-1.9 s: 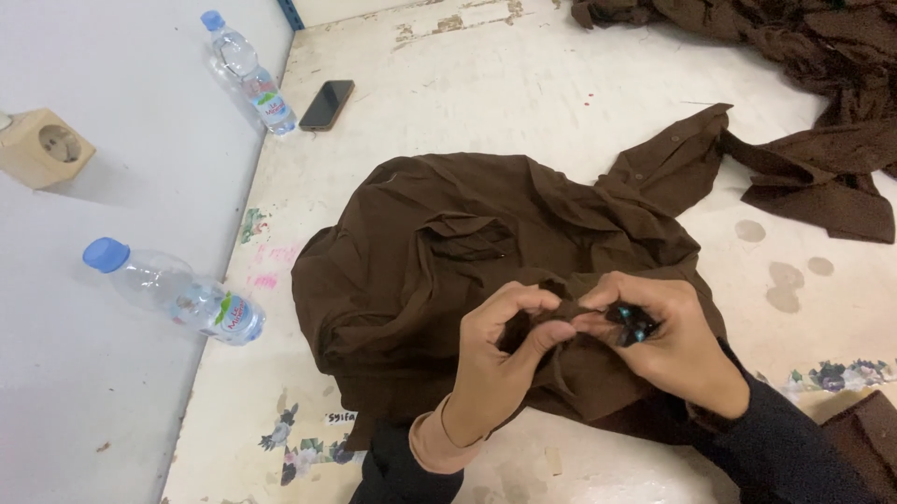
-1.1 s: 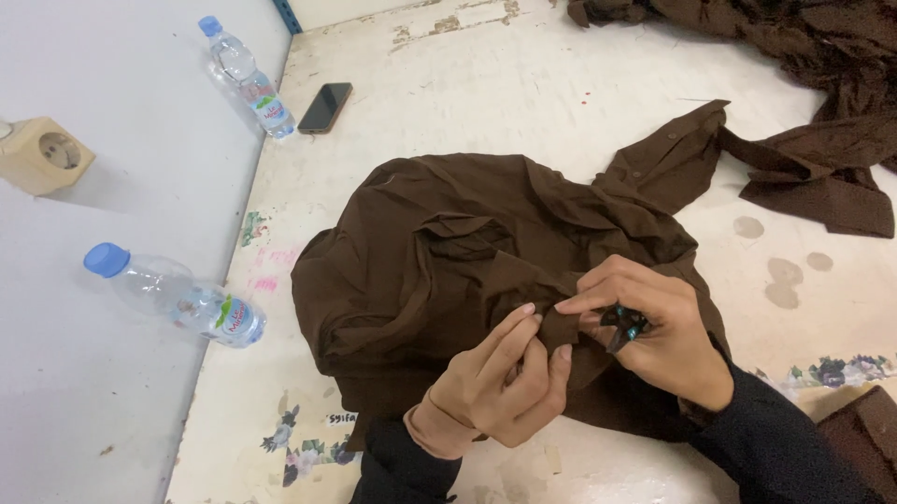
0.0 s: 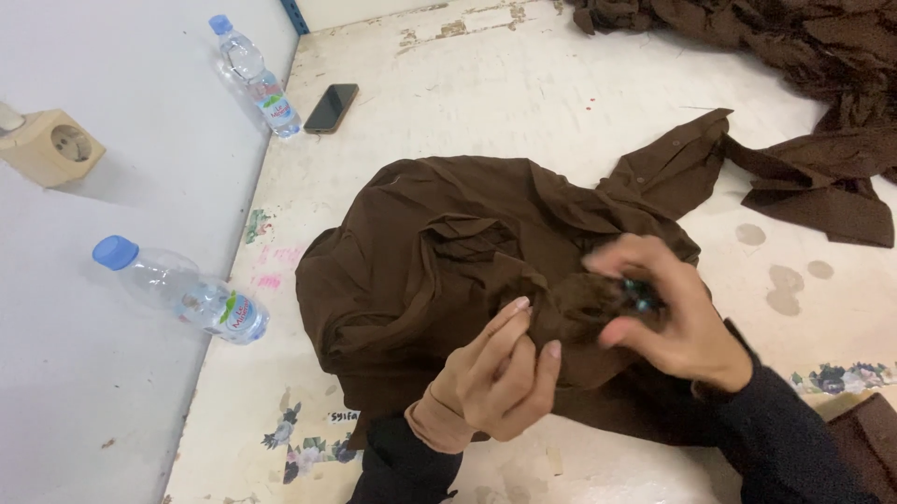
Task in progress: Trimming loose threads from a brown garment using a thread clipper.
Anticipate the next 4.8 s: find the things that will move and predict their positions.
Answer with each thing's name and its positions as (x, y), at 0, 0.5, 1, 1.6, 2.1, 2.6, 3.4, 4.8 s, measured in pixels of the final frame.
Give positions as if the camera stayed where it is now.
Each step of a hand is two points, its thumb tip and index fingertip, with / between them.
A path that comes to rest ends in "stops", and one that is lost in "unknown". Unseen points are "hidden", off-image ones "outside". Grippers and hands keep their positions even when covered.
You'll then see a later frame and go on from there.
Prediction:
brown long-sleeved shirt: (500, 284) (499, 289) (497, 298) (485, 307) (496, 297) (491, 291) (499, 287) (527, 282)
black and teal thread clipper: (635, 295) (605, 294) (635, 274) (613, 263) (577, 291) (649, 278) (629, 298) (593, 294)
left hand: (551, 344)/(551, 349) (465, 258)/(463, 301) (488, 273)/(518, 259) (545, 270)/(534, 200) (497, 222)/(488, 236) (492, 267)/(499, 253) (550, 259)/(553, 277) (537, 259)/(538, 278)
right hand: (592, 339)/(582, 273) (563, 315)/(558, 291) (592, 270)/(601, 271) (585, 252)/(586, 241) (562, 286)/(546, 271) (604, 316)/(612, 302) (578, 265)/(565, 262) (572, 269)/(563, 265)

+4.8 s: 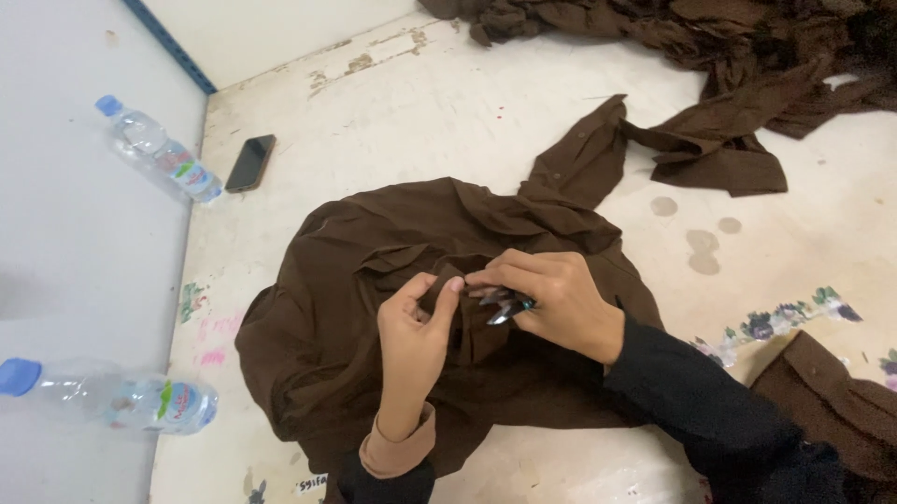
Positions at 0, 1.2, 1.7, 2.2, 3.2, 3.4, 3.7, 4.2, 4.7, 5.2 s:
brown long-sleeved shirt: (448, 308) (464, 296) (443, 308) (437, 316) (464, 308) (457, 307) (459, 300) stops
black and teal thread clipper: (510, 307) (551, 299) (554, 307) (623, 260) (696, 274) (699, 272) (712, 260) (711, 264) (696, 256) (591, 356)
left hand: (454, 283)/(460, 301) (503, 298)/(497, 294) (495, 304)/(485, 302) (517, 343)/(486, 321) (592, 346)/(566, 316) (578, 338)/(570, 345) (569, 341)/(565, 339) (580, 339)/(591, 348) (559, 355)/(571, 364) (558, 349)/(567, 359)
right hand: (487, 286)/(477, 285) (512, 269)/(507, 277) (508, 290)/(501, 299) (576, 256)/(574, 266) (664, 263)/(683, 284) (665, 257)/(674, 278) (680, 245)/(693, 269) (677, 251)/(689, 273) (674, 258)/(666, 260) (593, 353)/(574, 369)

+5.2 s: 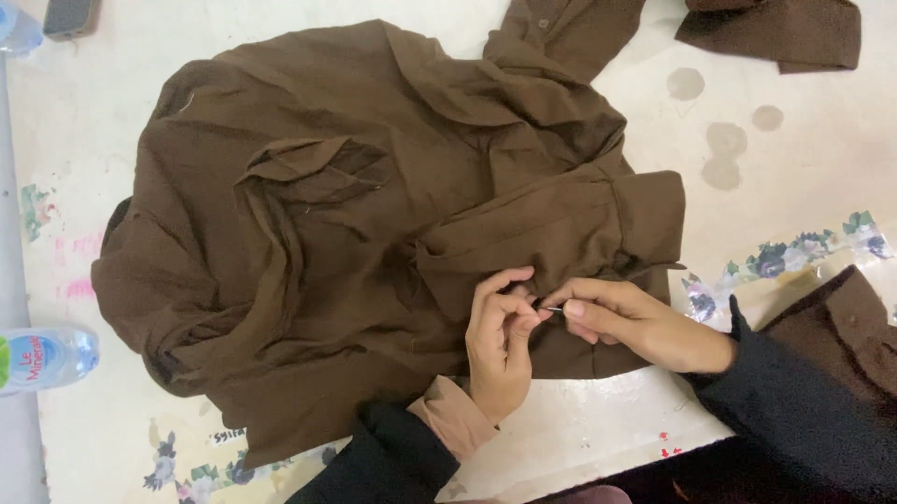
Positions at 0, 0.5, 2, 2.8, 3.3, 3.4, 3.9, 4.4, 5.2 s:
brown long-sleeved shirt: (385, 231) (383, 229) (377, 234) (397, 240) (346, 290) (341, 300) (337, 285) (285, 334) (287, 340)
black and teal thread clipper: (563, 309) (564, 304) (687, 229) (708, 215) (548, 311) (553, 305) (577, 275) (573, 289) (484, 368)
left hand: (522, 312)/(532, 318) (523, 306)/(534, 317) (558, 356)/(564, 351) (317, 196)/(318, 188) (402, 400)/(395, 375) (372, 394)/(359, 393) (357, 379)/(360, 398) (426, 378)/(411, 340) (396, 365)/(398, 390)
right hand: (567, 308)/(540, 321) (567, 301)/(535, 310) (657, 220)/(636, 216) (670, 188)/(658, 176) (494, 324)/(499, 307) (484, 322)/(498, 316) (523, 264)/(534, 256) (484, 288)/(468, 290) (447, 417)/(435, 326)

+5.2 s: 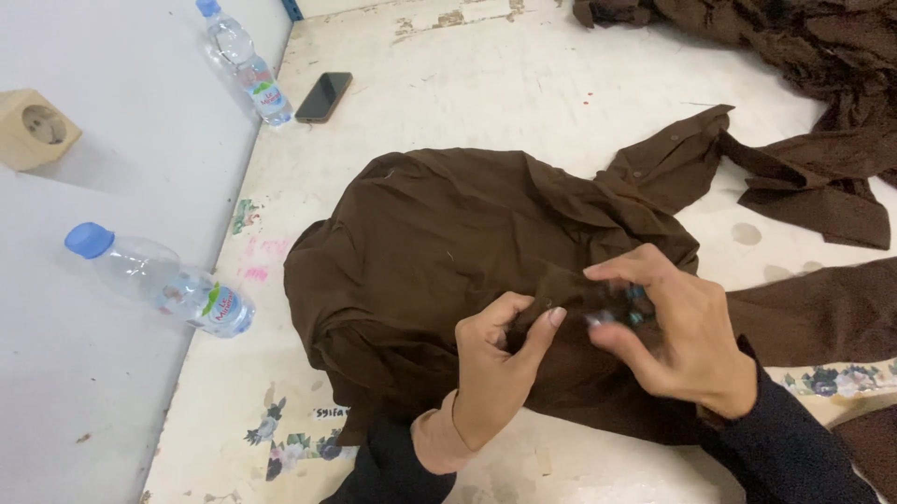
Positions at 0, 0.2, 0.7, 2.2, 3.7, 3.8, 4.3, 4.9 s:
black and teal thread clipper: (624, 308) (587, 310) (635, 298) (644, 328) (657, 298) (664, 300) (616, 368) (634, 384)
left hand: (558, 310)/(551, 331) (557, 318)/(557, 331) (580, 327)/(565, 328) (541, 330)/(564, 347) (545, 309)/(539, 323) (539, 306)/(541, 315) (554, 315)/(557, 295) (583, 352)/(605, 343)
right hand: (598, 331)/(592, 286) (569, 321)/(572, 292) (593, 297)/(601, 289) (608, 340)/(597, 313) (601, 294)/(586, 272) (599, 296)/(597, 307) (581, 338)/(576, 322) (569, 350)/(566, 315)

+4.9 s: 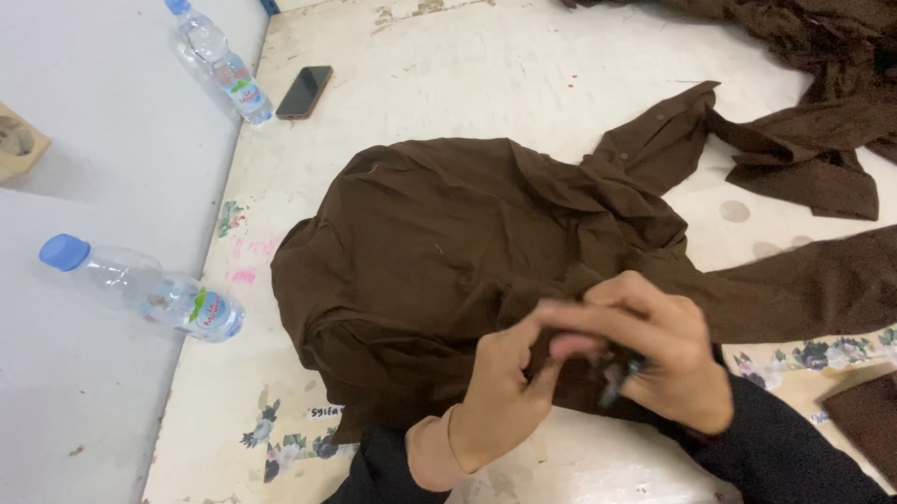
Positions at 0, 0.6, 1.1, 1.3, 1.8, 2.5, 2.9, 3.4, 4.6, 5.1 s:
black and teal thread clipper: (618, 375) (630, 322) (659, 339) (629, 291) (626, 315) (716, 249) (606, 312) (654, 239) (671, 344) (603, 334)
left hand: (567, 345)/(589, 335) (538, 297)/(604, 312) (523, 295)/(503, 245) (526, 313)/(504, 267) (524, 297)/(516, 290) (545, 320)/(532, 344) (547, 334)/(551, 319) (536, 351)/(555, 332) (560, 326)/(575, 298) (571, 344)/(579, 353)
right hand: (553, 344)/(547, 308) (579, 313)/(563, 301) (598, 337)/(579, 318) (591, 288)/(571, 270) (585, 292)/(576, 297) (629, 250)/(629, 224) (587, 269)/(582, 276) (636, 228)/(614, 233) (622, 383)/(602, 321) (574, 334)/(569, 314)

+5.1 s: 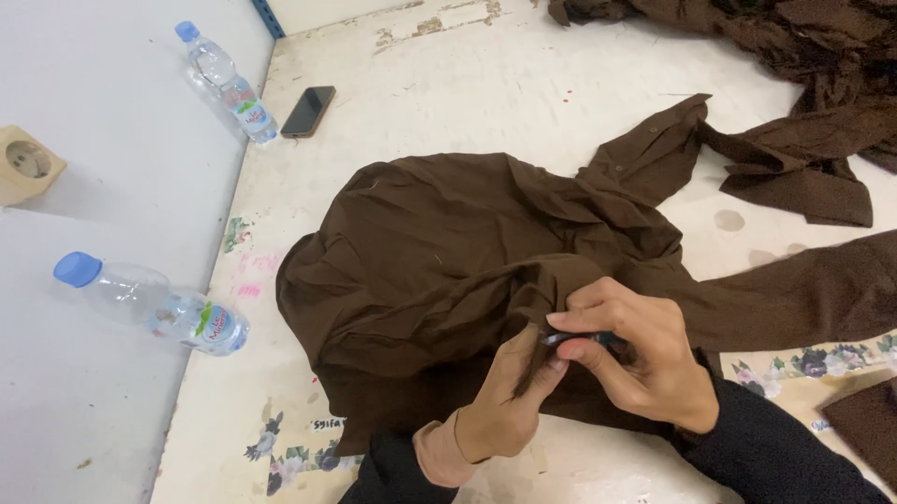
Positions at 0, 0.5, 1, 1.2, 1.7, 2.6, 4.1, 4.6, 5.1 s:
black and teal thread clipper: (589, 340) (576, 336) (574, 335) (592, 325) (597, 334) (588, 313) (638, 288) (648, 322) (587, 307)
left hand: (561, 351)/(569, 360) (560, 353)/(574, 353) (570, 362)/(587, 353) (540, 390)/(559, 354) (538, 401)/(546, 395) (535, 370)/(547, 360) (533, 314)/(523, 311) (533, 311)/(528, 317) (538, 316)/(530, 315)
right hand: (562, 340)/(556, 322) (572, 339)/(568, 320) (570, 327)/(571, 324) (563, 332)/(568, 304) (562, 349)/(576, 313) (568, 326)/(559, 299) (591, 277)/(612, 305) (581, 301)/(589, 271) (561, 314)/(562, 284)

